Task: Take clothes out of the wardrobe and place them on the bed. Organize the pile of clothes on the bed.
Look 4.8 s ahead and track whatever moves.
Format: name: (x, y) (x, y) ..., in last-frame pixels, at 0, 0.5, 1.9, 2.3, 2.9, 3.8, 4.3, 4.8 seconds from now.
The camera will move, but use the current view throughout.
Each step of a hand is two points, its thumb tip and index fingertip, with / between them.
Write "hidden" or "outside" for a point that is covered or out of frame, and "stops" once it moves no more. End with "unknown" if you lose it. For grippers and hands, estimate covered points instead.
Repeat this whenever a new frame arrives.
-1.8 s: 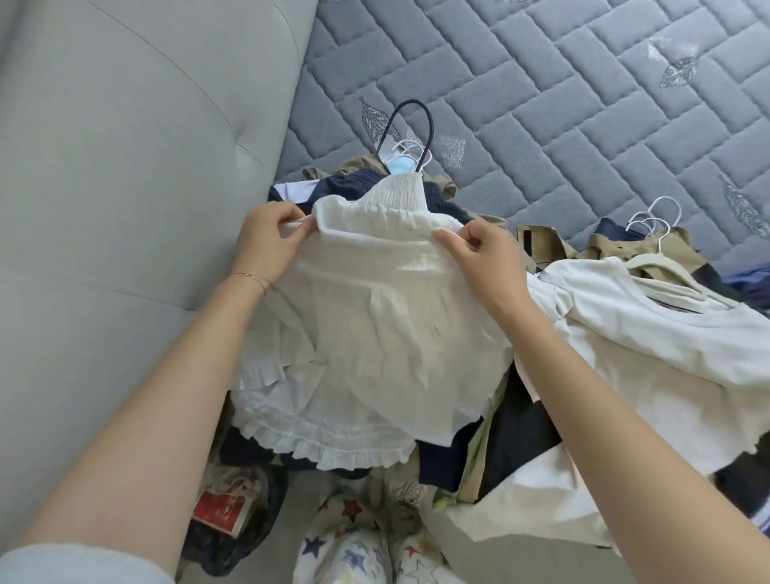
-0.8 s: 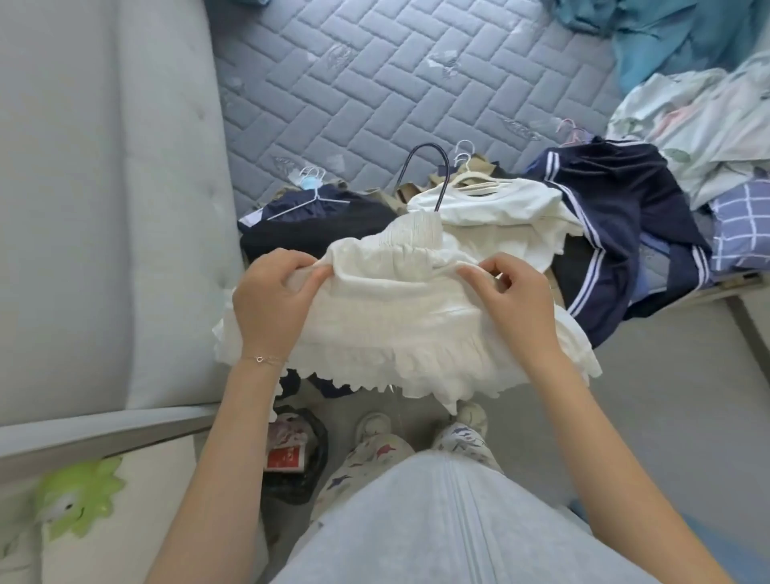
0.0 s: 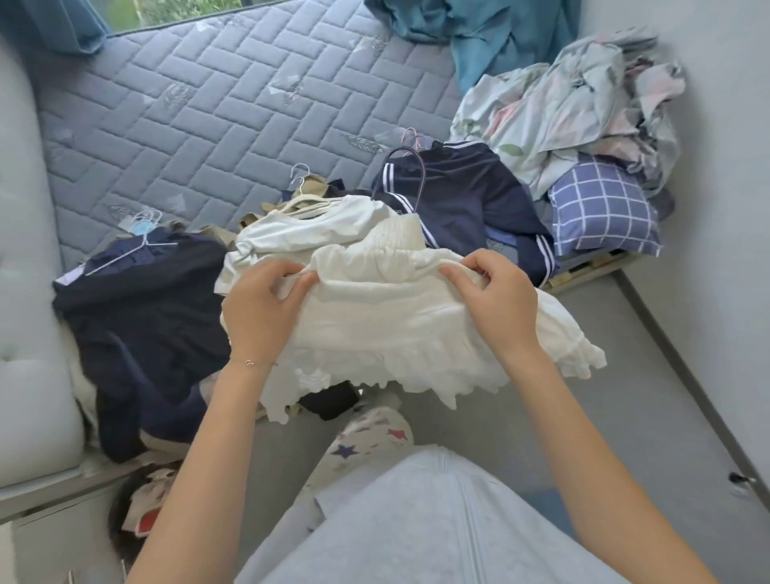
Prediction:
white ruffled skirt on hanger: (391, 319) (483, 230) (452, 218) (451, 209) stops
left hand: (310, 271)/(303, 274) (422, 185)/(416, 191) (404, 171)/(401, 174) (411, 165)/(403, 162) (425, 196)/(401, 187) (235, 511)/(188, 521) (41, 450)/outside outside
right hand: (444, 262)/(460, 281) (536, 162)/(547, 177) (455, 153)/(455, 156) (458, 159)/(458, 154) (468, 163)/(457, 147) (277, 387)/(240, 363) (102, 363)/(69, 338) (56, 314)/(41, 285)

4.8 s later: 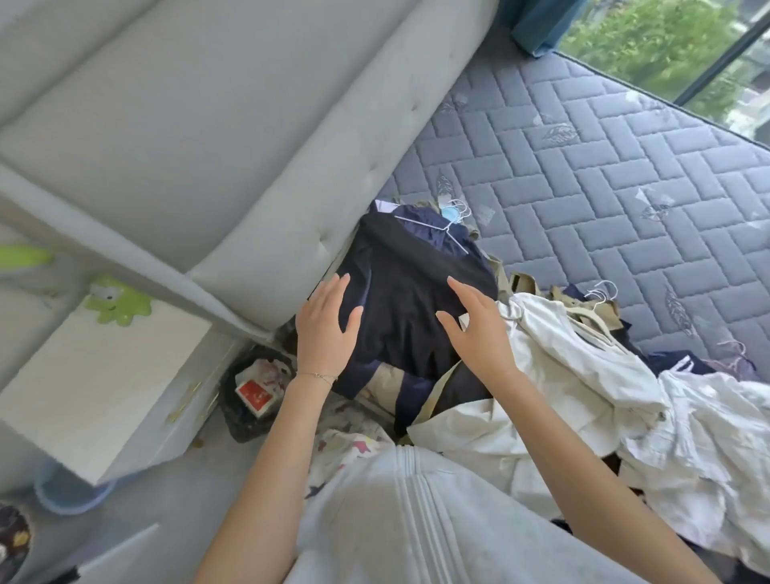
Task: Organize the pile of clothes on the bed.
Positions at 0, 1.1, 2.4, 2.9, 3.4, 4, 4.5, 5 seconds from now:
black long-sleeve top on hanger: (403, 301) (398, 308) (365, 336) (340, 423) (438, 515) (620, 533) (567, 419) (535, 407)
left hand: (357, 306)/(346, 276) (389, 219)/(385, 214) (308, 235)/(304, 234) (285, 305)/(286, 300) (399, 386)/(397, 380) (586, 416)/(576, 408) (570, 315)/(567, 314) (544, 305)/(542, 304)
right hand: (441, 312)/(450, 278) (458, 256)/(470, 251) (439, 294)/(437, 300) (435, 412)/(431, 417) (581, 517)/(573, 511) outside/(763, 521) (677, 375)/(671, 370) (624, 346)/(620, 342)

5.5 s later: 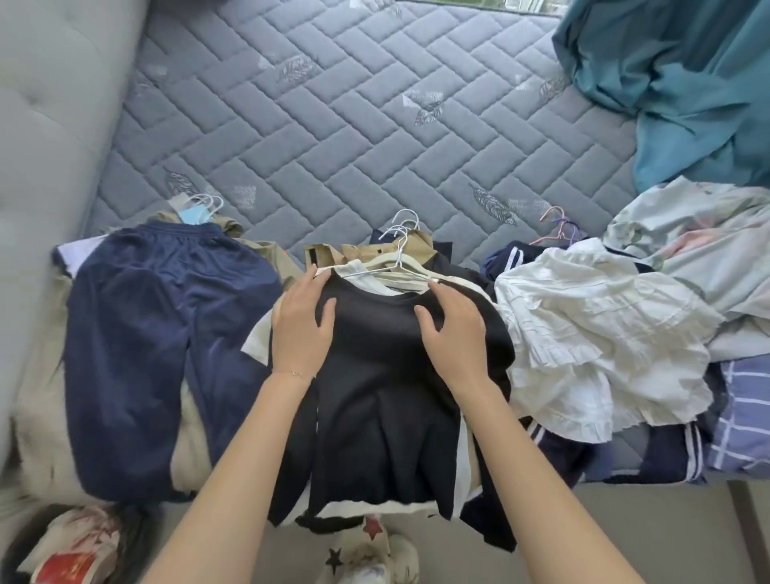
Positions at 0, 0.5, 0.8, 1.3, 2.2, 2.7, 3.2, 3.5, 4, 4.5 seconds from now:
navy track pants on hanger: (168, 337) (168, 337) (168, 337) (168, 337) (168, 337) (176, 334) (119, 316) (8, 328) outside hidden
left hand: (328, 306)/(325, 276) (186, 579)/(168, 515) outside outside (124, 265)/(107, 241) (132, 254)/(118, 234) (68, 217)/(76, 208) outside outside unknown
right hand: (420, 311)/(429, 287) (357, 563)/(363, 491) outside/(214, 581) outside/(2, 404) (201, 256)/(215, 236) (212, 246)/(231, 239) (147, 233)/(164, 250) (55, 243)/(70, 265) outside unknown

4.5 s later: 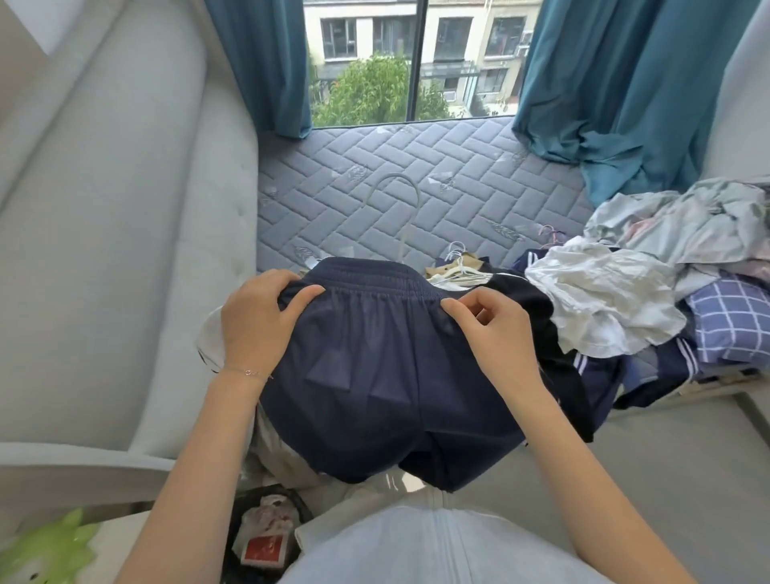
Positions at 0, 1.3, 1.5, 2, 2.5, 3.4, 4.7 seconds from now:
navy track pants on hanger: (385, 367) (766, 318) outside (762, 263) (633, 284) (616, 303) (616, 303)
left hand: (316, 285)/(301, 288) (737, 250)/(712, 259) (762, 236)/(738, 244) (723, 211)/(706, 215) (589, 232)/(583, 237) (620, 252)/(606, 241) (637, 382)/(597, 358)
right hand: (446, 301)/(455, 321) outside outside outside (644, 221)/(649, 225) (657, 242)/(653, 228) (687, 340)/(666, 302)

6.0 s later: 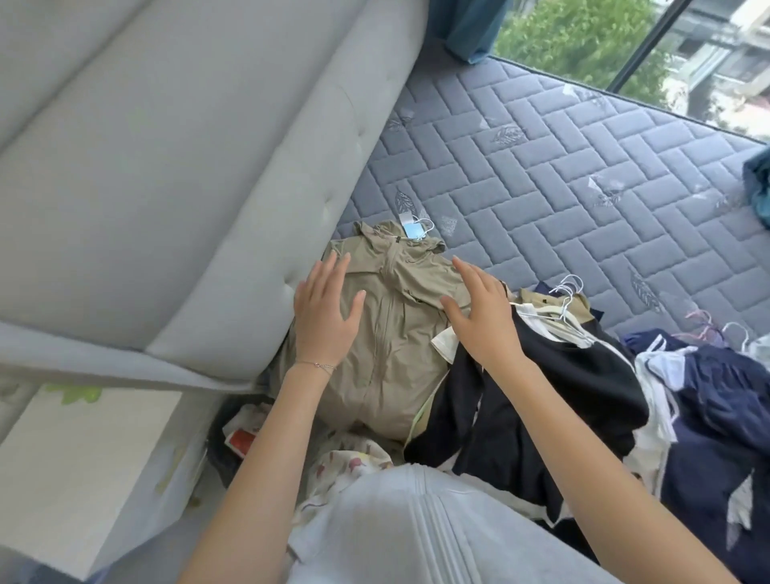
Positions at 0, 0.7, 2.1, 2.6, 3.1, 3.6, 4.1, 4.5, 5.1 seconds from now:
khaki zip jacket on hanger: (383, 331) (383, 331) (366, 322) (318, 364) (274, 433) (319, 517) outside outside (615, 487)
left hand: (360, 290)/(345, 257) (370, 245)/(364, 228) (333, 243)/(322, 245) (255, 283)/(238, 291) (188, 363)/(172, 368) (264, 440)/(240, 439) (454, 552)/(424, 537) outside/(552, 583) (639, 417)/(600, 413)
right hand: (444, 296)/(455, 259) (417, 257)/(427, 239) (397, 254)/(407, 269) (357, 309)/(358, 320) (296, 441)/(304, 457) (376, 572)/(380, 577) outside outside outside

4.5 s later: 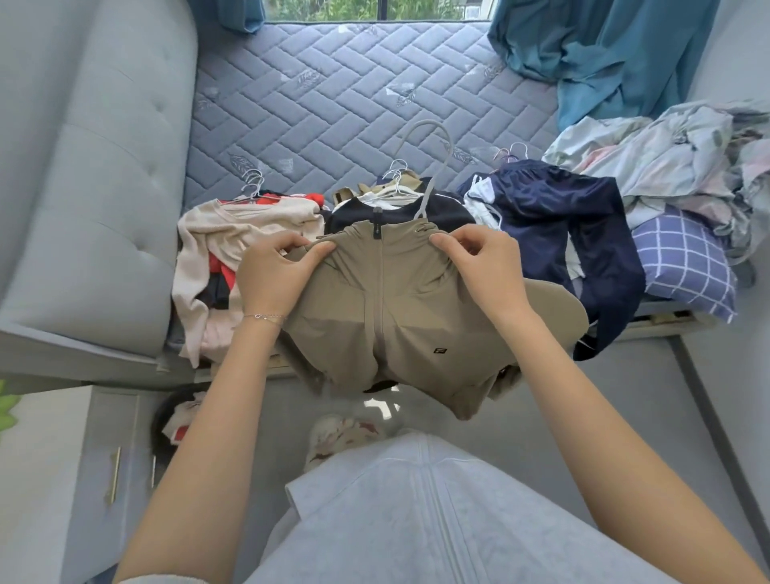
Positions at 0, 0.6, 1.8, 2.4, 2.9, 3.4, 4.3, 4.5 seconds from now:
khaki zip jacket on hanger: (391, 319) (404, 227) (398, 266) stops
left hand: (332, 237)/(316, 249) (351, 145)/(338, 162) (364, 188)/(359, 187) (331, 157)/(313, 145) (227, 190)/(210, 172) (164, 190)/(157, 178) (215, 211)/(207, 202) (213, 210)/(205, 209)
right hand: (435, 232)/(441, 251) (438, 126)/(446, 143) (411, 182)/(415, 178) (387, 135)/(387, 120) (307, 162)/(307, 136) (231, 175)/(241, 157) (273, 208)/(279, 197) (268, 208)/(280, 205)

